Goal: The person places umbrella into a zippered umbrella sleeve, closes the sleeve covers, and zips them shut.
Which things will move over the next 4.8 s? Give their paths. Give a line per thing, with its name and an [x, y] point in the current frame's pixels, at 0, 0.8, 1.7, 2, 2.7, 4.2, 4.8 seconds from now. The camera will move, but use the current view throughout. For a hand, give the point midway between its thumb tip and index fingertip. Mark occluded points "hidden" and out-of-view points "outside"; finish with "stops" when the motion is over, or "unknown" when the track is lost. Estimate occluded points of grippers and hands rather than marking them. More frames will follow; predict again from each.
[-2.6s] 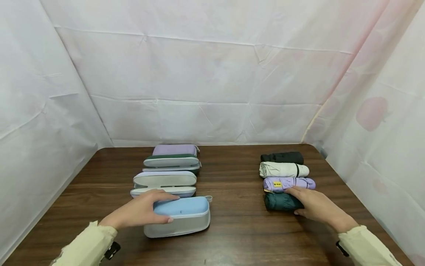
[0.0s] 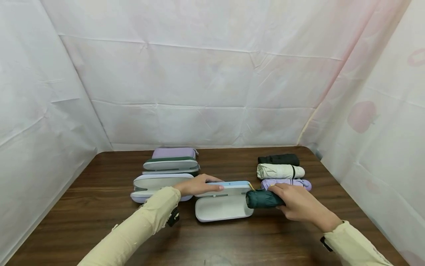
light blue zippered case: [224, 201] [227, 202] [229, 204] [230, 204] [229, 205] [228, 210] [228, 210]
dark green folded umbrella: [273, 199] [251, 205] [228, 211] [228, 210] [229, 209] hidden hidden
left hand: [224, 187] [226, 188] [229, 190] [230, 190] [230, 192] [226, 204] [217, 201]
right hand: [274, 201] [252, 206] [230, 211] [229, 212] [247, 193] [231, 216] [232, 216]

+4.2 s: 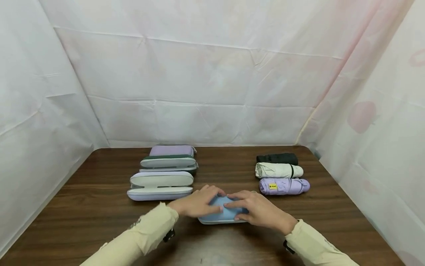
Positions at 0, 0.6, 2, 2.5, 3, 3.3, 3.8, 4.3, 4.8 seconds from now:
light blue zippered case: [226, 209] [226, 209] [229, 208] [230, 209] [230, 213] [231, 215] [229, 217] [227, 218] [223, 216]
left hand: [224, 203] [215, 199] [200, 198] [197, 205] [204, 212] [206, 216] stops
right hand: [229, 216] [229, 216] [234, 215] [233, 214] [226, 216] [227, 211] [224, 213] [220, 212] [228, 216]

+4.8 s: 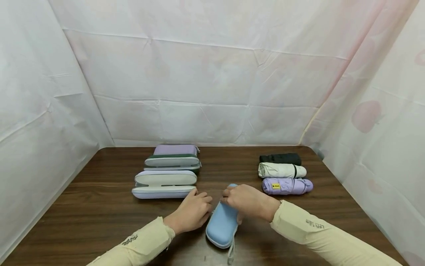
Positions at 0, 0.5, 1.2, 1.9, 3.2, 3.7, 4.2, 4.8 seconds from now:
light blue zippered case: [226, 214] [226, 213] [228, 210] [228, 209] [228, 209] [231, 209] [230, 193] [229, 179]
left hand: [209, 217] [202, 215] [194, 213] [194, 223] [209, 217] [214, 212] [213, 196] [213, 183]
right hand: [231, 215] [229, 214] [230, 209] [230, 209] [235, 210] [244, 211] [241, 195] [238, 181]

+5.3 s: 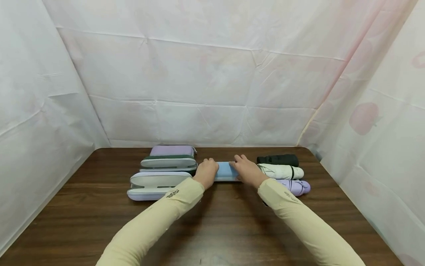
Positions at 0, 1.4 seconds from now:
light blue zippered case: [224, 171] [223, 160]
left hand: [212, 173] [211, 162]
right hand: [232, 173] [231, 160]

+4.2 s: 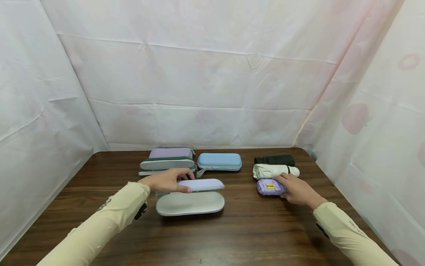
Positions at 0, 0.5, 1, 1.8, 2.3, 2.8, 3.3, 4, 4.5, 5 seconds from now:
lavender oval zippered case: [191, 198] [213, 196] [216, 197] [220, 197] [224, 198] [227, 200] [228, 200] [228, 201] [229, 202] [231, 205]
purple folded umbrella: [282, 188] [282, 188] [282, 189] [262, 193] [242, 201] [232, 205] [230, 206] [230, 207] [230, 207] hidden
left hand: [191, 186] [214, 185] [217, 185] [222, 184] [227, 185] [229, 185] [231, 186] [231, 189] [232, 200] [228, 207]
right hand: [277, 189] [276, 189] [278, 190] [258, 194] [238, 200] [228, 203] [224, 207] [243, 192] [242, 197] [244, 206]

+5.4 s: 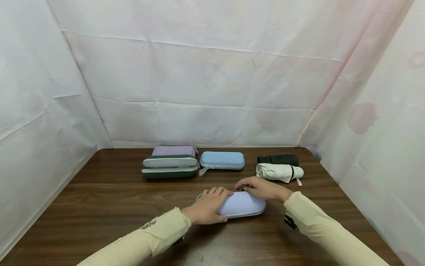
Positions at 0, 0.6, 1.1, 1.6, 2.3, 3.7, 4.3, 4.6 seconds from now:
lavender oval zippered case: [233, 205] [233, 206] [233, 207] [232, 206] [232, 205] [229, 207] [229, 216] [230, 218]
left hand: [230, 207] [229, 208] [229, 208] [229, 208] [228, 207] [233, 213] [230, 219] [229, 223]
right hand: [239, 190] [235, 195] [236, 195] [240, 193] [258, 196] [256, 193] [240, 186] [241, 187]

